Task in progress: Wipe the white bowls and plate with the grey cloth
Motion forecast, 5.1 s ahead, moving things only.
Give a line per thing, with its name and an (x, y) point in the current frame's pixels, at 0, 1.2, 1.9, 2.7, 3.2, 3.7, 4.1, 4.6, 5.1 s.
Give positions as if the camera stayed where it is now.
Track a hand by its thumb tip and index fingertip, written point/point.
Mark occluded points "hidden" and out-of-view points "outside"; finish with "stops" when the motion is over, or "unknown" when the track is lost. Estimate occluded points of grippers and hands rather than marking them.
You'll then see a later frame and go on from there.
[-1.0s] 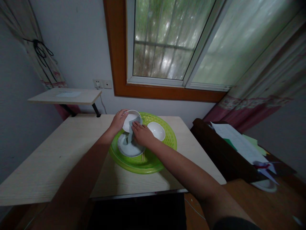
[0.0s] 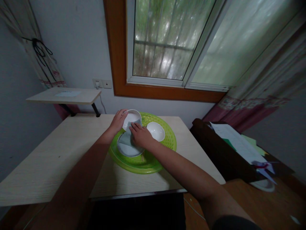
grey cloth: (130, 130) (131, 131) (125, 136) (125, 137) (128, 134) (124, 134) (128, 130) (124, 133) (128, 131)
right hand: (133, 137)/(130, 127) (134, 137)/(130, 128) (130, 140)/(127, 128) (129, 138)/(125, 130) (132, 135)/(132, 131) (127, 139)/(124, 130) (133, 137)/(130, 127) (128, 140)/(124, 127) (131, 137)/(127, 128)

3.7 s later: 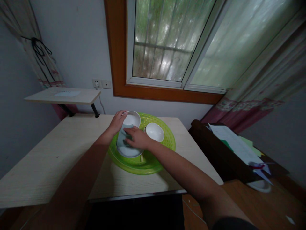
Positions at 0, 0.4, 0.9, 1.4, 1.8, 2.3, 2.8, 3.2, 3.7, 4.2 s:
grey cloth: (124, 134) (128, 131) (124, 134) (127, 132) (126, 133) (128, 131) (125, 134) (125, 134) (129, 130) (137, 128)
left hand: (126, 113)/(128, 112) (126, 112)/(127, 111) (125, 112)/(127, 111) (125, 112)/(127, 111) (126, 113)/(128, 112) (125, 112)/(127, 111) (125, 112)/(127, 110) (126, 113)/(127, 109) (123, 113)/(124, 107) (125, 114)/(127, 114)
right hand: (126, 140)/(124, 130) (132, 137)/(129, 128) (127, 141)/(123, 127) (130, 138)/(126, 128) (130, 139)/(126, 128) (133, 136)/(130, 127) (130, 141)/(126, 127) (129, 142)/(125, 127) (135, 131)/(131, 126) (139, 126)/(136, 125)

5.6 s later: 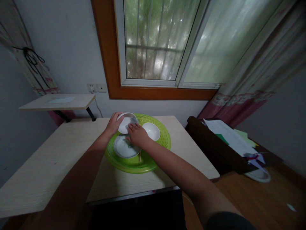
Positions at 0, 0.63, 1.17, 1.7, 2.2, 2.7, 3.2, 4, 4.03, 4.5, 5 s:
grey cloth: (132, 129) (122, 135) (130, 131) (134, 125) (132, 127) (128, 130) (130, 130) (130, 128) (130, 128) (120, 138) (125, 133)
right hand: (126, 138)/(127, 128) (121, 144)/(119, 127) (129, 139)/(126, 129) (131, 131)/(130, 131) (128, 134)/(127, 129) (124, 140)/(122, 129) (128, 141)/(123, 130) (125, 137)/(128, 125) (125, 137)/(128, 126) (122, 149)/(118, 130) (130, 140)/(125, 129)

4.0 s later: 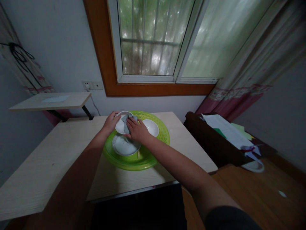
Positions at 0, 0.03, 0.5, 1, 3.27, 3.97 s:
grey cloth: (128, 125) (128, 125) (118, 135) (123, 131) (123, 130) (124, 127)
right hand: (123, 135)/(126, 123) (123, 135)/(126, 123) (121, 147)/(116, 128) (129, 137)/(123, 127) (121, 132)/(122, 126) (120, 136)/(124, 121)

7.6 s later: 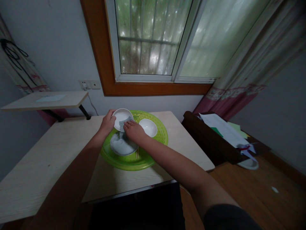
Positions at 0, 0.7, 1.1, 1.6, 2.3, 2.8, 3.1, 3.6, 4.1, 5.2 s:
grey cloth: (124, 127) (125, 127) (118, 135) (129, 123) (130, 121) (122, 131) (118, 132) (126, 125) (122, 129) (123, 125)
right hand: (126, 131)/(124, 127) (123, 135)/(122, 129) (115, 140)/(113, 127) (128, 129)/(126, 125) (129, 129)/(127, 124) (120, 140)/(117, 130) (116, 141)/(114, 127) (125, 136)/(122, 127) (123, 136)/(118, 128) (122, 142)/(116, 127)

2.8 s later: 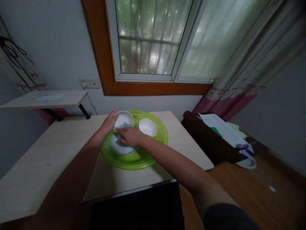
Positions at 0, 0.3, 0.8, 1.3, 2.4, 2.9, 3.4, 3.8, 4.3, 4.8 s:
white bowl: (123, 121) (122, 119) (122, 119) (120, 118) (125, 122) (123, 122) (124, 123) (125, 123) (121, 121) (117, 116)
grey cloth: (122, 130) (118, 131) (126, 124) (122, 128) (123, 125) (129, 127) (118, 134) (126, 128) (123, 134) (126, 140)
left hand: (118, 115)/(121, 112) (117, 113)/(119, 110) (116, 113)/(118, 110) (114, 112)/(115, 109) (119, 115)/(120, 116) (119, 115)/(120, 116) (120, 116)/(120, 118) (122, 117)/(123, 117) (117, 114)/(119, 111) (111, 111)/(112, 109)
right hand: (119, 140)/(116, 129) (116, 140)/(114, 126) (125, 135)/(121, 126) (123, 136)/(117, 127) (121, 141)/(116, 127) (120, 139)/(126, 130) (115, 145)/(114, 126) (117, 139)/(123, 125) (118, 139)/(120, 133) (127, 118)/(131, 124)

